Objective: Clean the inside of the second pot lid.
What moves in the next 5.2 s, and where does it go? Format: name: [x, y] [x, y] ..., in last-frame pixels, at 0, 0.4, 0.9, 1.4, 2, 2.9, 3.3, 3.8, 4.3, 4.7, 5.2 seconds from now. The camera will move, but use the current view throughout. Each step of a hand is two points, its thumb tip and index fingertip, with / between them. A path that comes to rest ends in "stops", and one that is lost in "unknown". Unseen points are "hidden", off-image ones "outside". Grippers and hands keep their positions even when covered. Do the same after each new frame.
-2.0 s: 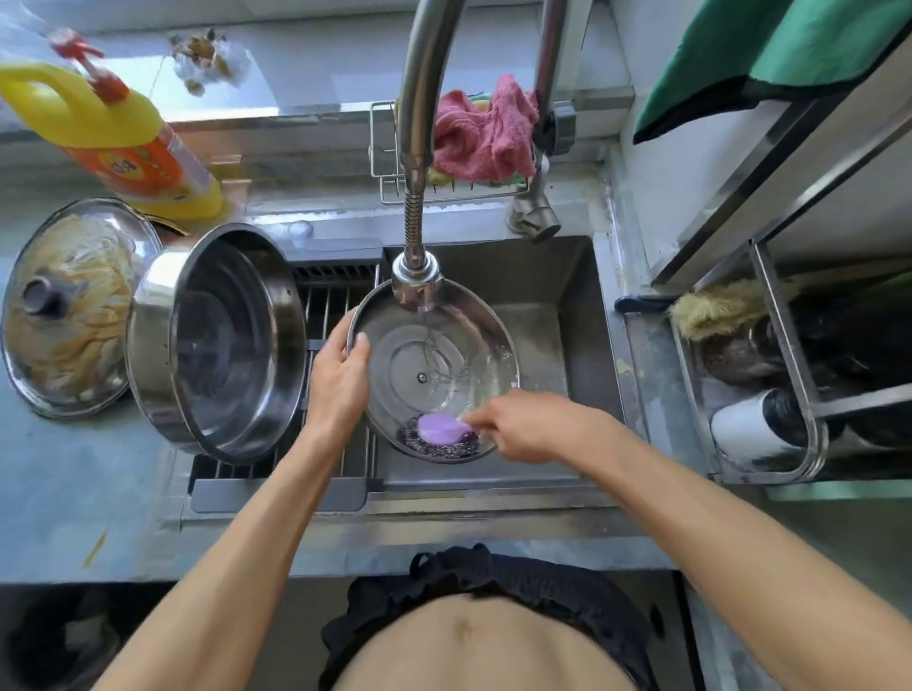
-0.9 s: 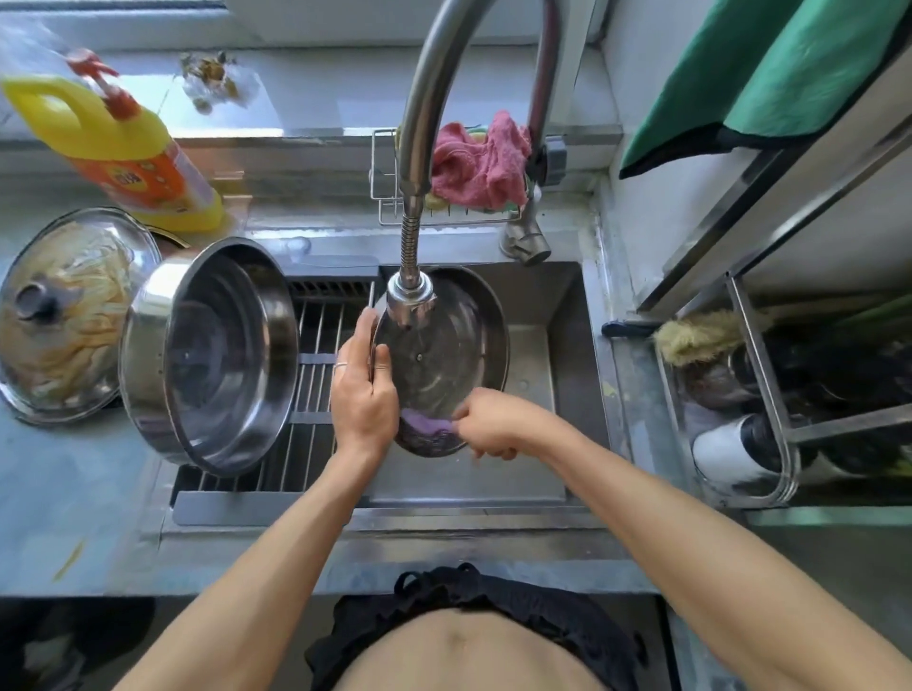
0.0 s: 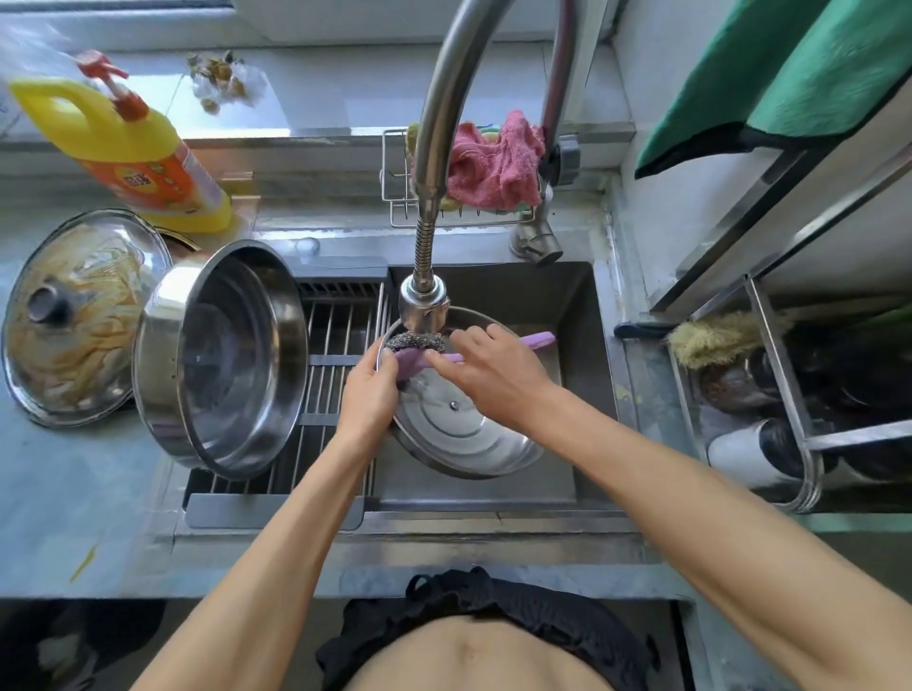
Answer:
small deep steel pot lid with black knob: [463, 399] [438, 371] [472, 377] [424, 365] [450, 402] [454, 406] [440, 383] [490, 371] [462, 375] [481, 391] [479, 385]
purple-handled steel wool brush: [425, 356] [495, 360] [412, 351] [470, 403] [468, 332] [487, 347] [496, 393] [524, 336] [506, 389] [557, 332] [544, 301]
left hand: [390, 350]/[411, 346] [369, 332]/[372, 304] [376, 357]/[394, 354] [347, 339]/[340, 316] [382, 360]/[379, 335] [385, 370]/[380, 343] [360, 365]/[361, 346] [432, 425]/[442, 406] [406, 352]/[393, 321] [408, 403]/[416, 408] [486, 421]/[484, 436]
right hand: [473, 371]/[444, 356] [524, 369]/[517, 362] [455, 370]/[423, 353] [500, 404]/[498, 398] [499, 355]/[498, 347] [517, 355]/[511, 355] [526, 410]/[541, 396] [575, 364]/[581, 359] [525, 433]/[525, 425] [564, 378]/[564, 378] [543, 351]/[544, 350]

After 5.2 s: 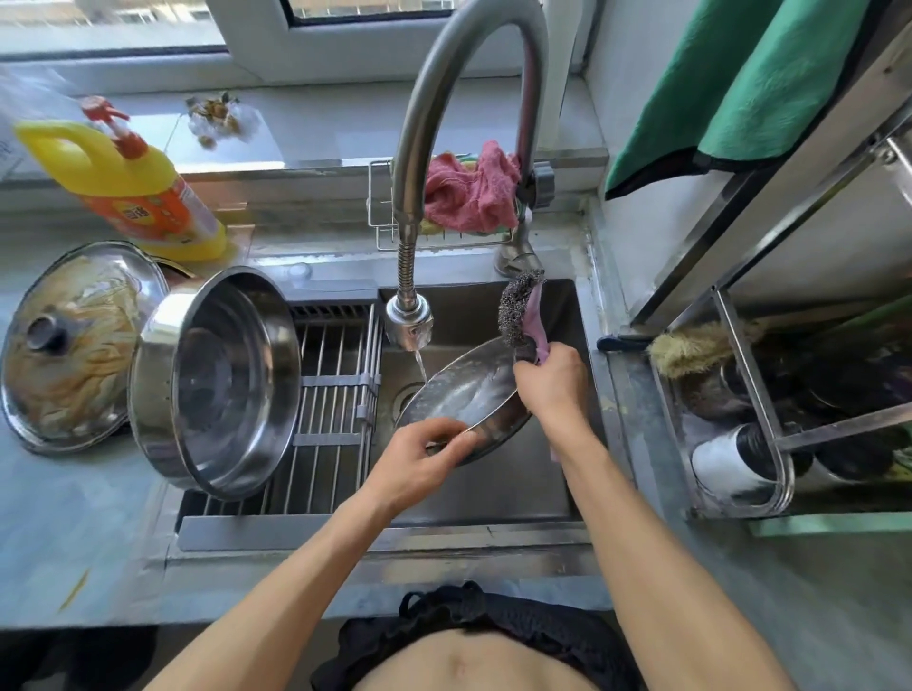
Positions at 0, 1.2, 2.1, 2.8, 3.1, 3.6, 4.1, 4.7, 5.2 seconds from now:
small deep steel pot lid with black knob: [466, 399] [456, 366] [419, 388] [463, 386] [453, 385] [456, 350] [469, 390] [433, 381] [434, 390]
purple-handled steel wool brush: [526, 316] [547, 353] [532, 380] [573, 368] [548, 398] [575, 353] [565, 331] [505, 315] [481, 280]
left hand: [472, 433]/[473, 449] [380, 362]/[405, 356] [340, 373]/[367, 372] [458, 451]/[460, 436] [430, 459]/[427, 430] [410, 444]/[422, 436] [424, 421]/[435, 421] [371, 378]/[375, 363] [374, 375]/[380, 366]
right hand: [527, 364]/[528, 363] [546, 389]/[550, 403] [537, 413]/[538, 425] [542, 368]/[550, 398] [518, 430]/[524, 429] [520, 400]/[542, 387] [541, 342]/[550, 365] [526, 307]/[545, 308] [522, 271]/[520, 279]

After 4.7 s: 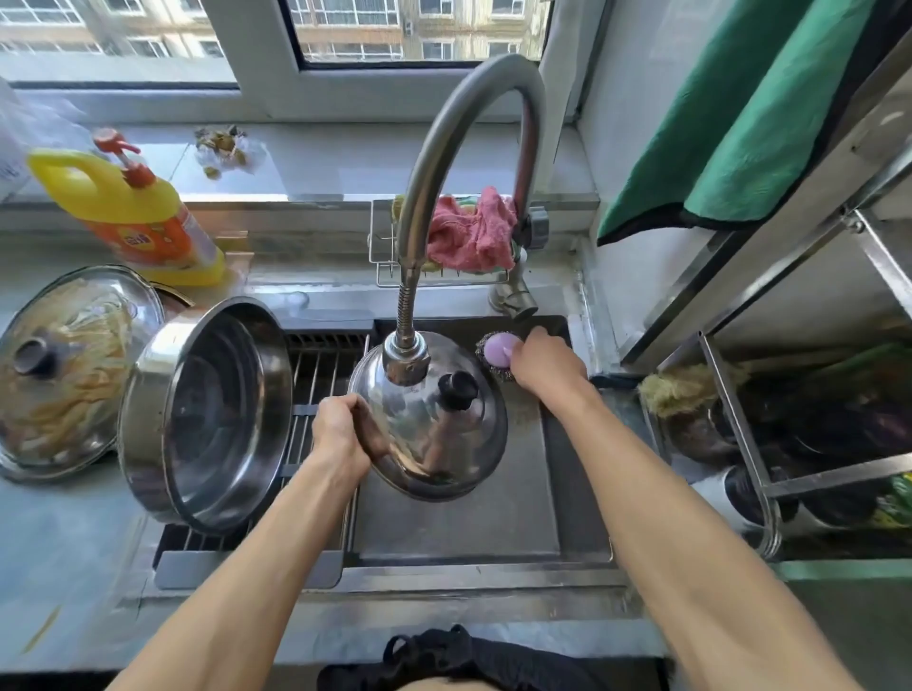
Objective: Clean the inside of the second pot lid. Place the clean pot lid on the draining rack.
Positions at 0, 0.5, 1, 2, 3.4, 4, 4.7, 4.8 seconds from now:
small deep steel pot lid with black knob: [428, 415] [428, 426] [423, 434] [499, 441] [235, 422] [255, 424] [245, 418] [244, 421]
purple-handled steel wool brush: [500, 350] [477, 315] [512, 404] [574, 384] [257, 315] [288, 319] [281, 313] [273, 315]
steel steamer pot: [207, 415] [207, 415] [207, 415] [207, 415] [208, 427] stops
left hand: [366, 410]/[370, 395] [368, 407]/[375, 398] [373, 382]/[380, 419] [384, 444]/[389, 455] [174, 376]/[180, 335] stops
right hand: [520, 344]/[538, 344] [517, 308]/[515, 315] [524, 407]/[539, 424] [546, 429]/[542, 433] [246, 378]/[239, 365] [269, 384]/[265, 373] [263, 375]/[257, 365] [256, 376]/[252, 366]

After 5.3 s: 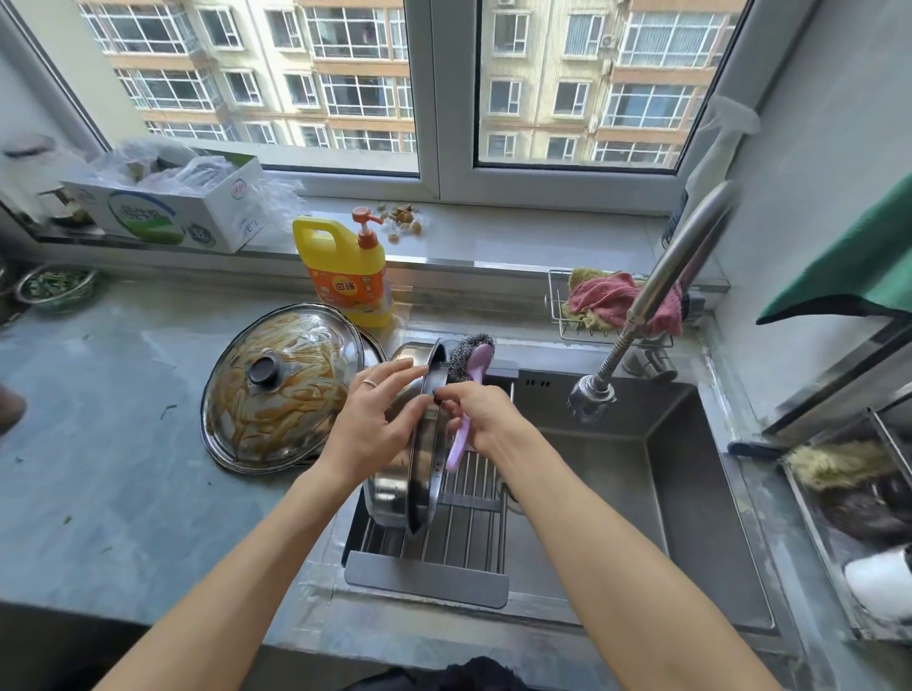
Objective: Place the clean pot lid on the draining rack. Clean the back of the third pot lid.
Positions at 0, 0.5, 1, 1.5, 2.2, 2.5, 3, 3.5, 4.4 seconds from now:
purple-handled steel wool brush: [476, 362] [497, 339] [381, 300] [372, 303] [391, 242] [389, 250] [391, 252] [410, 245] [387, 296]
large sauce-smeared steel pot lid: [279, 386] [279, 386] [282, 383] [271, 379] [267, 353] [267, 353] [267, 353] [267, 353] [238, 365]
steel steamer pot: [395, 450] [397, 446] [410, 429] stops
left hand: [422, 398]/[423, 368] [421, 396]/[422, 368] [275, 384]/[274, 367] [275, 372]/[262, 363] [333, 244]/[345, 204] [334, 252]/[362, 206] [338, 259]/[363, 217] [333, 245]/[336, 212] [256, 342]/[247, 305]
right hand: [433, 398]/[439, 397] [478, 368]/[477, 371] [396, 330]/[403, 350] [384, 332]/[392, 350] [400, 263]/[391, 272] [388, 282]/[376, 281] [386, 284]/[372, 279] [400, 277]/[388, 276] [383, 323]/[372, 337]

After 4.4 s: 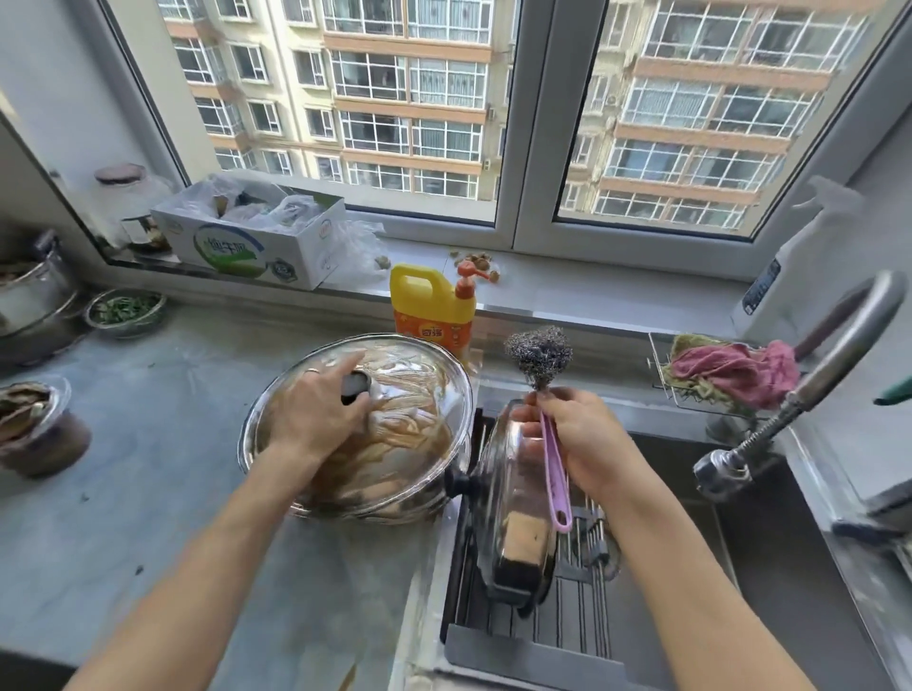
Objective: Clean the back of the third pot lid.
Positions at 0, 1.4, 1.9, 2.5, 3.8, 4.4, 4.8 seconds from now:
purple-handled steel wool brush: [540, 363] outside outside [856, 584] [744, 525] [752, 538] [777, 519]
large sauce-smeared steel pot lid: [361, 419] [815, 644] [781, 598] [752, 576] [747, 574] stops
left hand: [375, 394]/[363, 355] [814, 602]/[796, 580] [690, 553]/[654, 542] [674, 555]/[701, 569] [680, 477]/[674, 519] [656, 479]/[667, 517] [656, 483]/[665, 520]
right hand: [533, 391]/[522, 404] outside [883, 671]/[898, 674] [898, 653]/[878, 641] [811, 555]/[766, 512] [824, 571]/[776, 525] [829, 559]/[787, 515]

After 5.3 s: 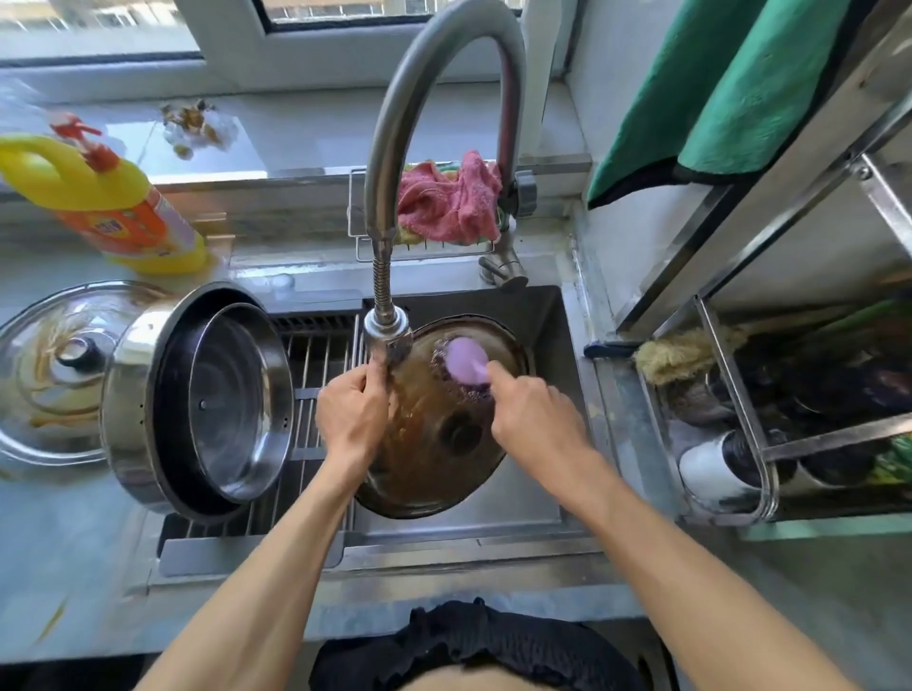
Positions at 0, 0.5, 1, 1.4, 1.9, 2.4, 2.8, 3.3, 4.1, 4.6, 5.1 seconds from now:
purple-handled steel wool brush: [467, 362] [467, 370] [460, 363] [473, 369] [473, 375] [476, 372] [493, 390] [468, 414] [435, 449] [438, 440] [437, 430]
large sauce-smeared steel pot lid: [440, 417] [439, 421] [437, 416] [433, 413] [426, 402] [421, 396] [421, 395] [413, 394] [419, 383] [421, 386] [415, 390]
left hand: [376, 343]/[375, 406] [334, 350]/[350, 397] [325, 358]/[350, 398] [318, 363]/[342, 396] [309, 378]/[338, 402] [301, 388]/[328, 406] [300, 393]/[324, 413] [292, 398]/[325, 419] [291, 381]/[325, 403] [302, 391]/[335, 409] [300, 401]/[338, 415]
right hand: [505, 391]/[479, 358] [520, 384]/[494, 355] [504, 376]/[484, 358] [517, 396]/[496, 366] [519, 402]/[500, 380] [514, 403]/[496, 385] [522, 422]/[507, 406] [504, 446]/[482, 417] [490, 472]/[453, 432] [485, 473]/[455, 435] [478, 461]/[449, 422]

